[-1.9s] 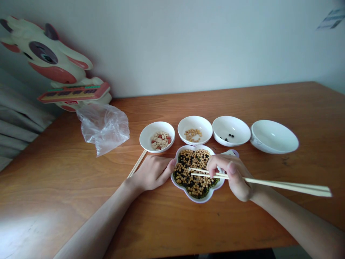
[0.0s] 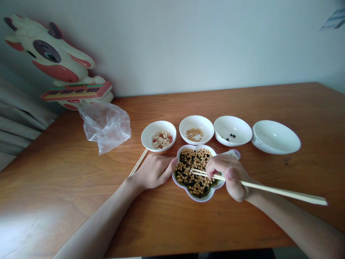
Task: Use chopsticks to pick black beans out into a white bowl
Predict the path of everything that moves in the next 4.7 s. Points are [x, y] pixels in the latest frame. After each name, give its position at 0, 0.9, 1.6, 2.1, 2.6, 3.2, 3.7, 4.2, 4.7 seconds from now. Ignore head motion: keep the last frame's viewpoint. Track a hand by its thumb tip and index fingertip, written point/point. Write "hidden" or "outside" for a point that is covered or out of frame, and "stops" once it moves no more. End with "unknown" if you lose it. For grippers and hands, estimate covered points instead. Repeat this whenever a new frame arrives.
pair of light wooden chopsticks: [258, 186] [257, 185] [274, 150] [278, 146] [257, 163] [254, 161] [241, 158] [237, 175] [236, 180]
right hand: [229, 173]/[213, 181] [227, 174]/[212, 183] [278, 126]/[242, 150] [258, 121]/[236, 138] [216, 153]/[218, 165] [203, 152]/[207, 165] [209, 146]/[205, 170] [204, 167]/[199, 185] [202, 171]/[199, 187]

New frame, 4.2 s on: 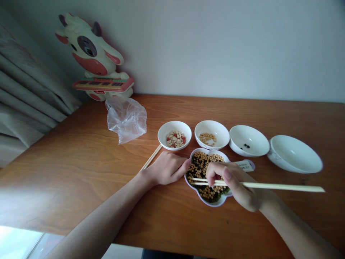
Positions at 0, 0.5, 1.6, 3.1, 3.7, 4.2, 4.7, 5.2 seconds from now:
pair of light wooden chopsticks: [258, 185] [257, 190] [260, 201] [258, 193] [252, 188] [251, 188] [260, 190] [295, 171]
right hand: [224, 172]/[213, 188] [222, 176]/[213, 191] [224, 189]/[212, 195] [227, 180]/[212, 191] [221, 173]/[211, 188] [216, 172]/[211, 189] [223, 173]/[212, 189] [284, 139]/[243, 149]

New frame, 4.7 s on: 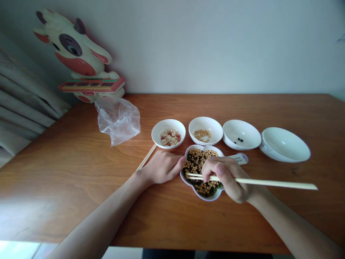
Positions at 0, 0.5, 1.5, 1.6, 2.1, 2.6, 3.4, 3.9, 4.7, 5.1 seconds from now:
pair of light wooden chopsticks: [251, 182] [283, 161] [247, 169] [247, 173] [238, 169] [238, 170] [237, 171] [237, 171] [239, 175] [241, 172]
right hand: [216, 168]/[207, 184] [272, 130]/[235, 143] [218, 151]/[208, 172] [216, 153]/[206, 173] [210, 151]/[202, 172] [210, 152]/[202, 174] [206, 153]/[201, 174] [207, 153]/[202, 175] [208, 158]/[201, 176] [212, 154]/[203, 176]

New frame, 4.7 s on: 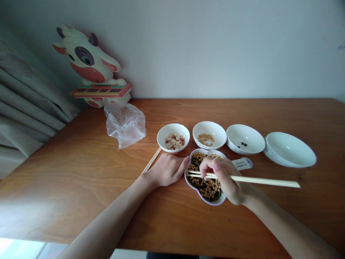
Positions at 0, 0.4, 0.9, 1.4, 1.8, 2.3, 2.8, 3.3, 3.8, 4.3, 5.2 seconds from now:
pair of light wooden chopsticks: [244, 179] [246, 176] [245, 179] [247, 180] [246, 179] [245, 182] [246, 180] [274, 170] [291, 163] [264, 176] [262, 170]
right hand: [214, 162]/[207, 180] [217, 158]/[208, 180] [215, 161]/[208, 181] [214, 162]/[208, 181] [213, 163]/[207, 181] [214, 164]/[207, 182] [214, 164]/[207, 183] [252, 148]/[225, 173] [297, 136]/[249, 149] [234, 156]/[221, 175] [232, 153]/[222, 173]

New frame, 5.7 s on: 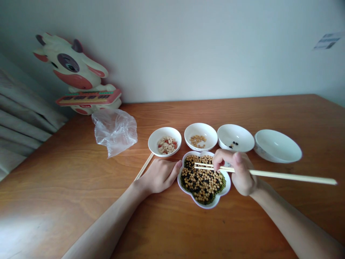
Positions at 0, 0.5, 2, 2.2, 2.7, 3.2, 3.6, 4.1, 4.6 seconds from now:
pair of light wooden chopsticks: [264, 173] [288, 152] [254, 164] [255, 164] stops
right hand: [239, 156]/[218, 175] [321, 131]/[258, 142] [225, 148]/[218, 169] [227, 147]/[219, 169] [229, 146]/[219, 168] [229, 146]/[222, 168] [225, 147]/[221, 167] stops

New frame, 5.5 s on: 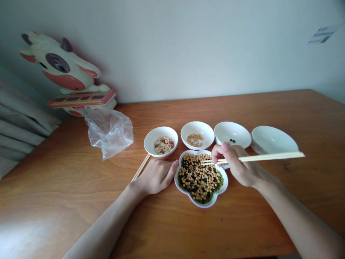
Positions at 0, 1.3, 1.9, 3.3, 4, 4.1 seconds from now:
pair of light wooden chopsticks: [253, 158] [255, 157] [256, 156] [263, 158] [253, 159] [251, 158]
right hand: [222, 145]/[218, 166] [225, 143]/[220, 166] [224, 143]/[221, 166] [230, 146]/[222, 167] [222, 147]/[219, 167] [222, 146]/[219, 166]

